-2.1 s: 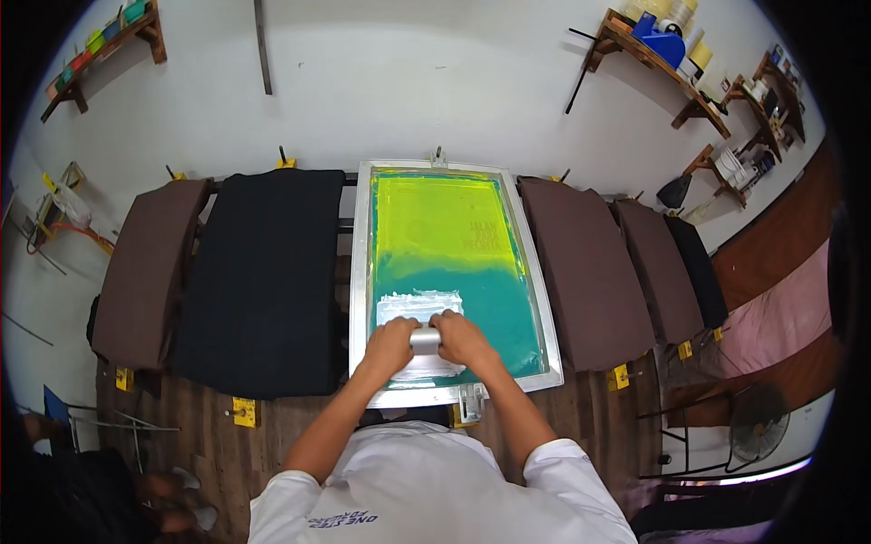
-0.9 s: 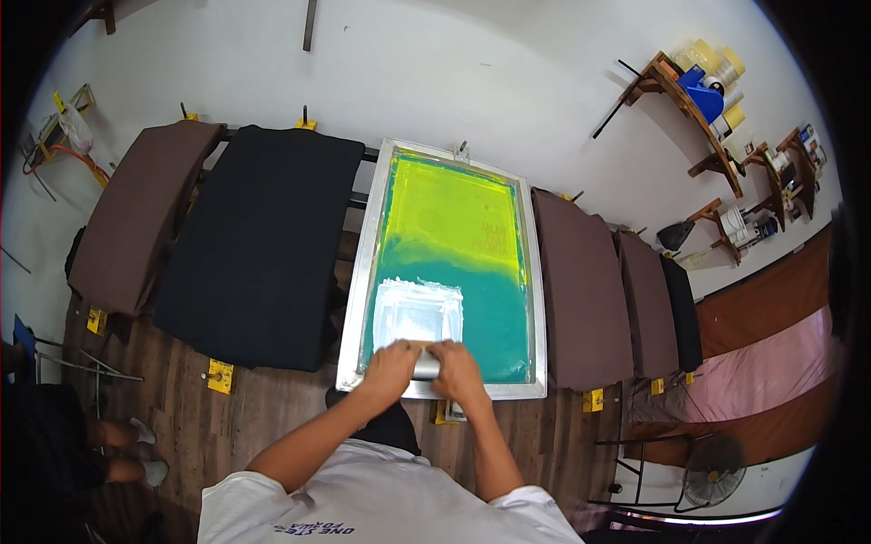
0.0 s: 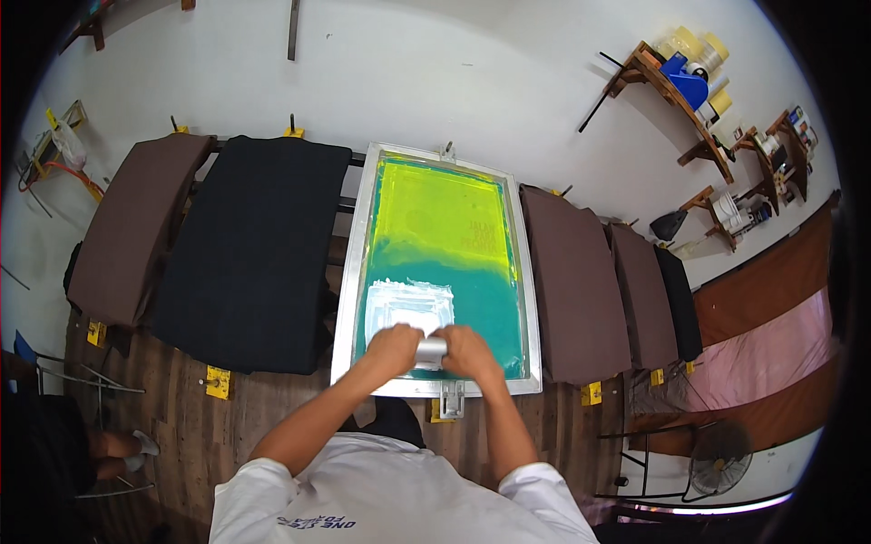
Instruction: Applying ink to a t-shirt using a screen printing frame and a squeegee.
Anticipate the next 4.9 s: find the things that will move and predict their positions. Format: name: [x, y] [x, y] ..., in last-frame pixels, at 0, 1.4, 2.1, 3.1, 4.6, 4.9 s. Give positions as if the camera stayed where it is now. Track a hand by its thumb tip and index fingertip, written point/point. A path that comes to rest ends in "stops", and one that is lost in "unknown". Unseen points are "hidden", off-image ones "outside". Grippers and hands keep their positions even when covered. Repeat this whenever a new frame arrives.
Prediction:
metal-handled squeegee: [430, 348] [415, 322] [416, 327] [415, 322] [419, 369] [419, 369]
left hand: [408, 354]/[415, 347] [394, 321]/[410, 308] [396, 327]/[408, 319] [393, 324]/[405, 313] [389, 377]/[407, 359] [391, 376]/[403, 362]
right hand: [449, 357]/[433, 339] [432, 331]/[424, 311] [431, 334]/[426, 320] [432, 328]/[422, 312] [460, 409]/[460, 414] [463, 410]/[460, 412]

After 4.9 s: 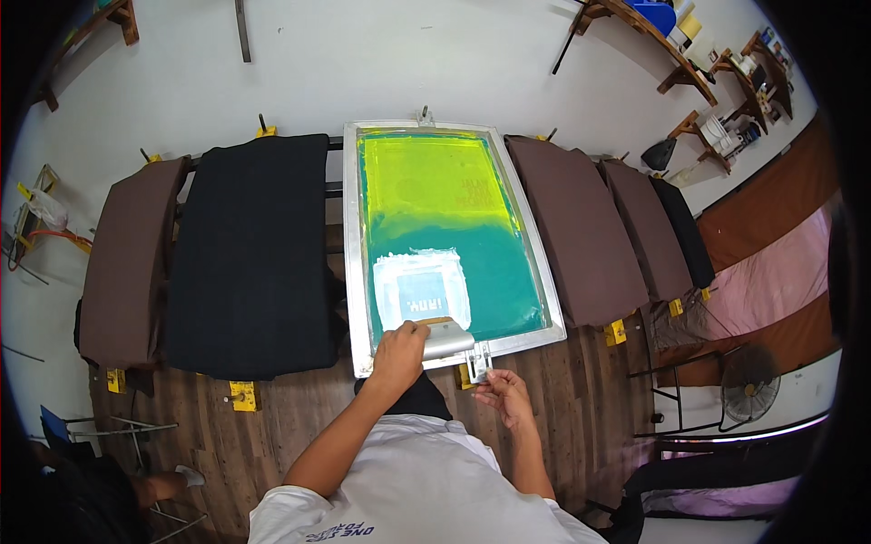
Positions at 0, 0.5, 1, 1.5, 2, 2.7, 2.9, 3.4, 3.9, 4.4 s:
metal-handled squeegee: [440, 339] [439, 337] [434, 337] [426, 339] [423, 337] [431, 339] [433, 337] [423, 310] [418, 297] [421, 325]
left hand: [413, 351]/[422, 334] [407, 352]/[423, 329] [406, 352]/[419, 329] [406, 361]/[415, 332] [402, 356]/[414, 330] [407, 358]/[417, 333] [408, 351]/[422, 330] [399, 322]/[415, 297] [398, 310]/[413, 287] [404, 334]/[418, 316]
right hand: [491, 371]/[489, 374] [483, 374]/[490, 376] [477, 374]/[488, 377] [468, 380]/[480, 382] [466, 382]/[478, 383] [486, 378]/[494, 360] [453, 345]/[445, 315] [446, 316]/[434, 298] [441, 300]/[430, 286] [445, 326]/[433, 312]

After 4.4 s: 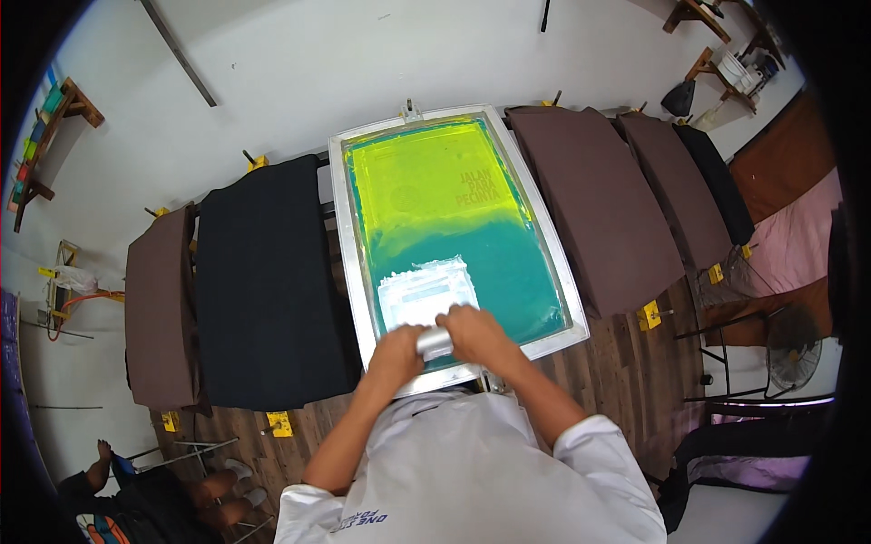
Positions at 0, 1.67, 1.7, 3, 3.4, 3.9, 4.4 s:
metal-handled squeegee: [433, 341] [428, 329] [429, 338] [445, 356] [434, 319] [435, 306] [425, 322]
left hand: [416, 353]/[429, 333] [407, 348]/[419, 317] [410, 360]/[421, 328] [421, 368]/[435, 345] [413, 336]/[425, 311] [414, 318]/[426, 302] [406, 334]/[419, 321]
right hand: [458, 339]/[444, 326] [447, 332]/[435, 316] [449, 343]/[437, 326] [466, 358]/[453, 342] [455, 322]/[441, 305] [454, 308]/[442, 295] [448, 325]/[430, 312]

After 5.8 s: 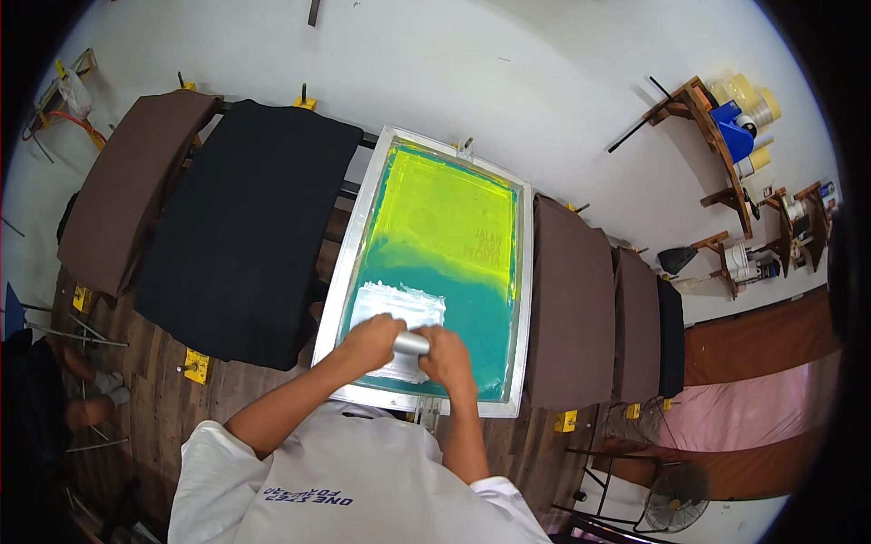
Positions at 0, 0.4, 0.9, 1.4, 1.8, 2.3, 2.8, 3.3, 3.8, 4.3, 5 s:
metal-handled squeegee: [411, 343] [391, 390] [400, 310] [394, 342] [389, 372] [386, 383] [388, 393] stops
left hand: [386, 345]/[399, 337] [365, 393]/[383, 376] [374, 311]/[390, 304] [365, 336]/[391, 321] [361, 365]/[386, 350] [362, 400]/[383, 366] [324, 350]/[316, 325] [305, 339]/[302, 323] [302, 354]/[294, 329] [296, 336]/[301, 342] [309, 325]/[311, 340]
right hand: [426, 356]/[416, 335] [409, 402]/[397, 377] [416, 320]/[407, 306] [409, 346]/[403, 327] [408, 376]/[400, 356] [400, 402]/[398, 366] [443, 394]/[458, 370] [503, 378]/[508, 380] [505, 373]/[498, 367] [504, 362]/[497, 370] [527, 349]/[511, 364]

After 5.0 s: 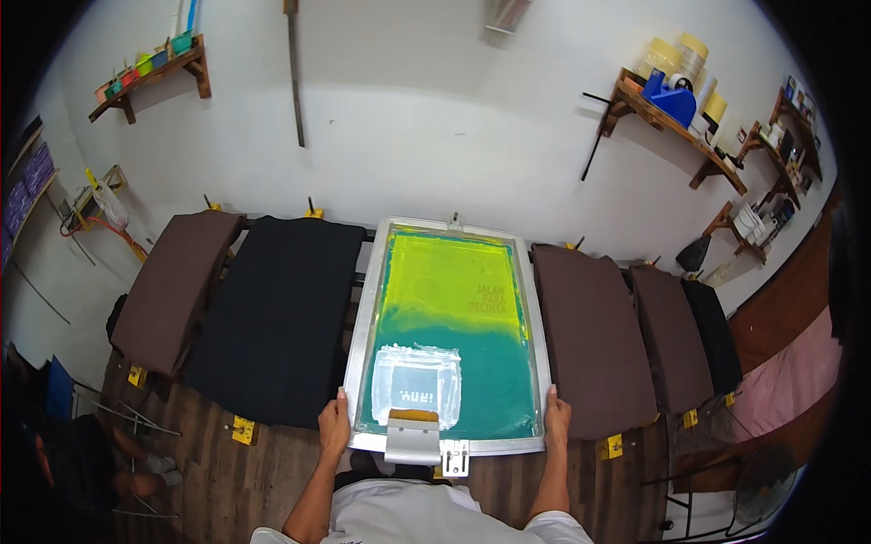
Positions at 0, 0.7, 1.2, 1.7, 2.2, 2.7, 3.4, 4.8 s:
aluminum screen printing frame with green mesh: [449, 328] [336, 303] [313, 302] [319, 293] [317, 302] [316, 307] stops
metal-handled squeegee: [412, 438] [412, 438] [412, 438] [412, 438] [412, 438] [412, 438] [412, 438] [262, 400]
left hand: [340, 392]/[346, 408] [207, 336]/[219, 356] [200, 346]/[209, 357] [209, 346]/[218, 355] [208, 351]/[217, 361] [207, 356]/[217, 368] [205, 362]/[212, 377] [233, 392]/[248, 382]
right hand: [554, 386]/[545, 405] [429, 392]/[426, 407] [398, 386]/[399, 404] [403, 372]/[406, 394] [402, 377]/[410, 395] [403, 381]/[410, 398] [388, 394]/[391, 406] [260, 410]/[260, 385]

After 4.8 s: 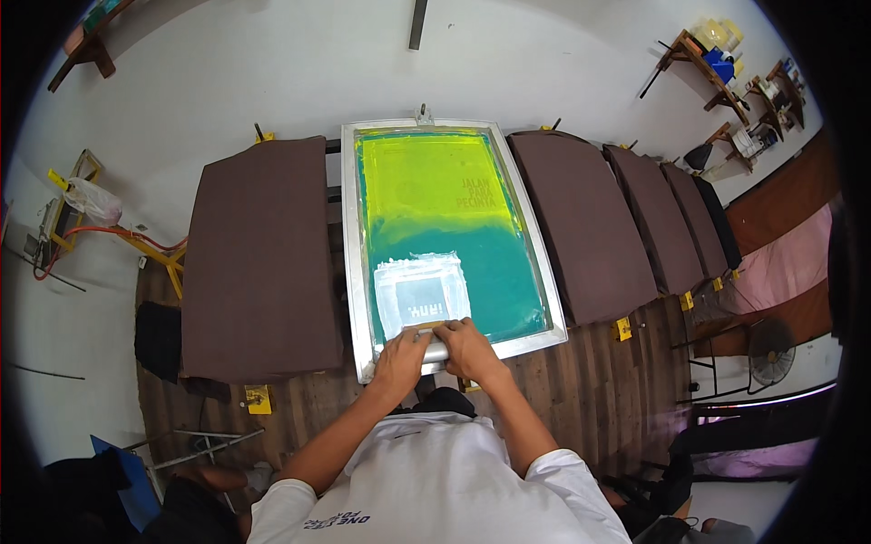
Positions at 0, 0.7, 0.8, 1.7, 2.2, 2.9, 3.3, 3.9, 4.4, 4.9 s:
metal-handled squeegee: [430, 347] [430, 329] [432, 350] [423, 353] [437, 276] [427, 298] [437, 353] [430, 348] [436, 285] [435, 335]
left hand: [412, 355]/[427, 335] [408, 346]/[422, 325] [413, 365]/[428, 342] [403, 368]/[417, 340] [416, 286]/[432, 271] [410, 308]/[424, 296] [414, 371]/[431, 344] [406, 369]/[422, 342] [415, 293]/[429, 279] [414, 344]/[428, 323]
right hand: [448, 358]/[437, 332] [447, 345]/[432, 317] [452, 363]/[437, 337] [443, 362]/[428, 342] [457, 281]/[441, 267] [450, 306]/[434, 293] [458, 366]/[442, 341] [448, 368]/[435, 339] [456, 292]/[442, 277] [457, 346]/[438, 321]

